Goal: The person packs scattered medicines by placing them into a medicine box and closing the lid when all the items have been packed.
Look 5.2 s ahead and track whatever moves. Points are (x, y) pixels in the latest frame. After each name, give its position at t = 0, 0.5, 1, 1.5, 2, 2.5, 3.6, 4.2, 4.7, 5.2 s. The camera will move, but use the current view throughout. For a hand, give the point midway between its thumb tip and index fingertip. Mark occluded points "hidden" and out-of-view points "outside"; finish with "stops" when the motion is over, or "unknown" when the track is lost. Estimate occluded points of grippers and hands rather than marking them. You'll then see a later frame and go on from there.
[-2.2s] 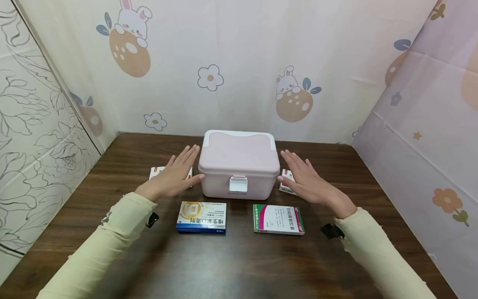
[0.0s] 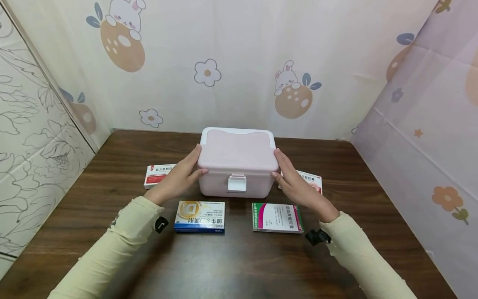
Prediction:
pink hinged lid of the medicine case: (238, 149) (238, 148) (237, 146) (238, 143) (238, 137) (239, 130) (240, 117) (239, 115) stops
left hand: (210, 157) (210, 154) (209, 150) (209, 145) (208, 136) (209, 126) (210, 109) (206, 107) stops
right hand: (281, 161) (281, 159) (282, 154) (284, 150) (285, 141) (287, 131) (289, 112) (288, 106) (290, 111) (286, 114)

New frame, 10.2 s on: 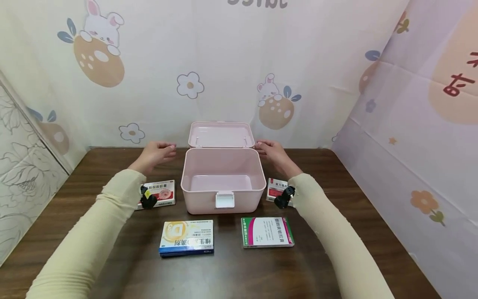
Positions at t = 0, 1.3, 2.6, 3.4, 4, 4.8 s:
red and white medicine carton: (155, 194) (153, 195) (154, 169) (197, 153) (223, 156) (235, 158)
left hand: (180, 146) (155, 198) (155, 170) (198, 153) (223, 155) (234, 156)
right hand: (265, 143) (267, 160) stops

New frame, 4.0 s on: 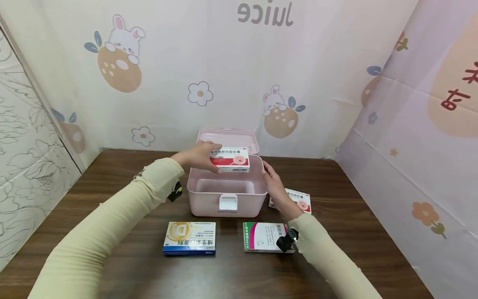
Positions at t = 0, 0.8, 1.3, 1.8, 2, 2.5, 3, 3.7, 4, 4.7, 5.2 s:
red and white medicine carton: (228, 159) (239, 161) (241, 165) (242, 169) (242, 171) (242, 175) (241, 183) (240, 185) stops
left hand: (228, 159) (239, 160) (240, 166) (240, 174) (240, 177) (241, 183) (239, 187) (238, 186) (240, 187) (246, 168) (227, 223)

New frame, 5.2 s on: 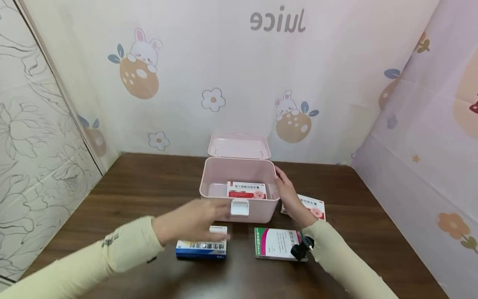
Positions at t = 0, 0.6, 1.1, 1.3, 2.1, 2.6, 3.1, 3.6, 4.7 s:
blue and white vitamin D carton: (202, 243) (203, 242) (203, 242) (204, 240) (223, 193) (241, 171) (248, 171) (252, 176) (250, 187)
left hand: (236, 228) (214, 246) (213, 244) (214, 243) (233, 198) (252, 173) (260, 172) (265, 179) (261, 190)

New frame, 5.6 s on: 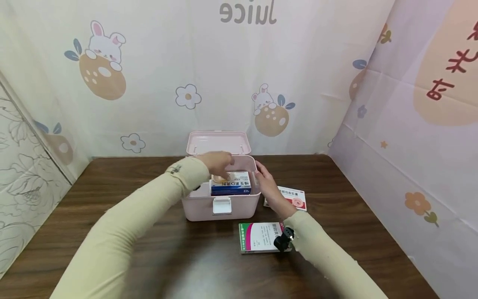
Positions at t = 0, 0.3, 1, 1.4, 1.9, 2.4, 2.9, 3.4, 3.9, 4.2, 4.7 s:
green, magenta and white medicine carton: (264, 238) (264, 238) (264, 238) (264, 238) (264, 238) (264, 238) (264, 237) (264, 237) (265, 234) (265, 231) (262, 220)
left hand: (236, 174) (219, 157) (188, 164) stops

